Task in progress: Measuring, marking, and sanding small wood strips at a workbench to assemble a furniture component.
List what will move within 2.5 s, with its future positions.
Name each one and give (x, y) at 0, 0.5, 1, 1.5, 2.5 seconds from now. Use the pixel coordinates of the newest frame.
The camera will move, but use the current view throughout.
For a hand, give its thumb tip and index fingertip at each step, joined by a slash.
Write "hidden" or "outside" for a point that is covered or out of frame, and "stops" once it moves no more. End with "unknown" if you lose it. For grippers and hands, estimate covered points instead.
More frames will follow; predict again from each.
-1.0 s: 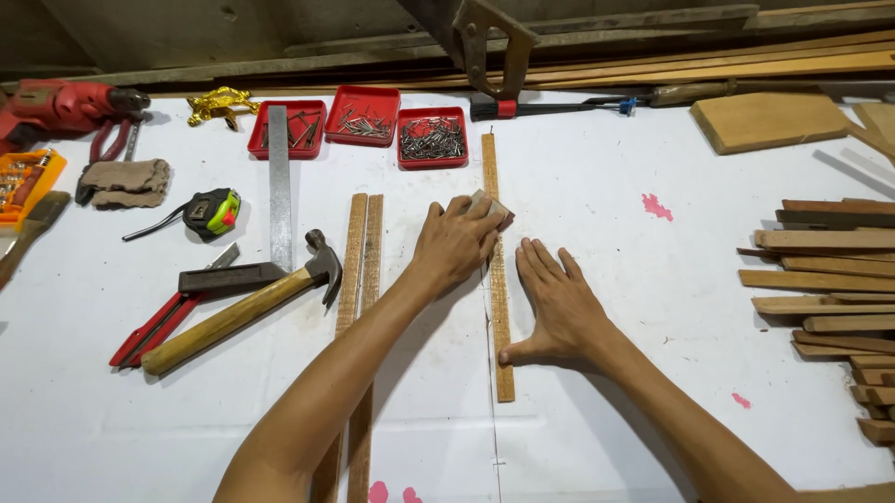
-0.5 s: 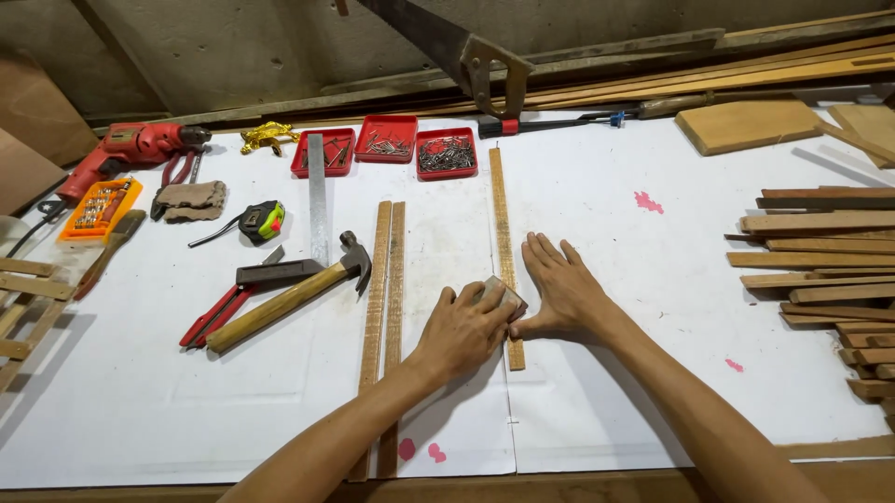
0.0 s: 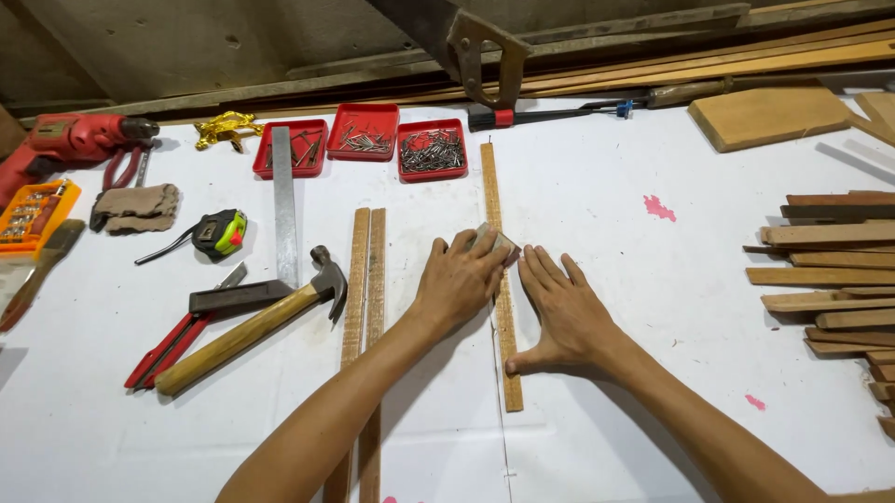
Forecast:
small sanding block: (495, 245) (491, 215) (495, 319) (495, 356) (484, 213)
left hand: (501, 268)/(505, 248) (496, 236)/(503, 225) (499, 349)/(506, 322) (504, 400)/(510, 369) (491, 240)/(493, 228)
right hand: (504, 377)/(530, 261) (503, 371)/(529, 258) (511, 368)/(524, 275) (512, 431)/(513, 349) (488, 289)/(502, 211)

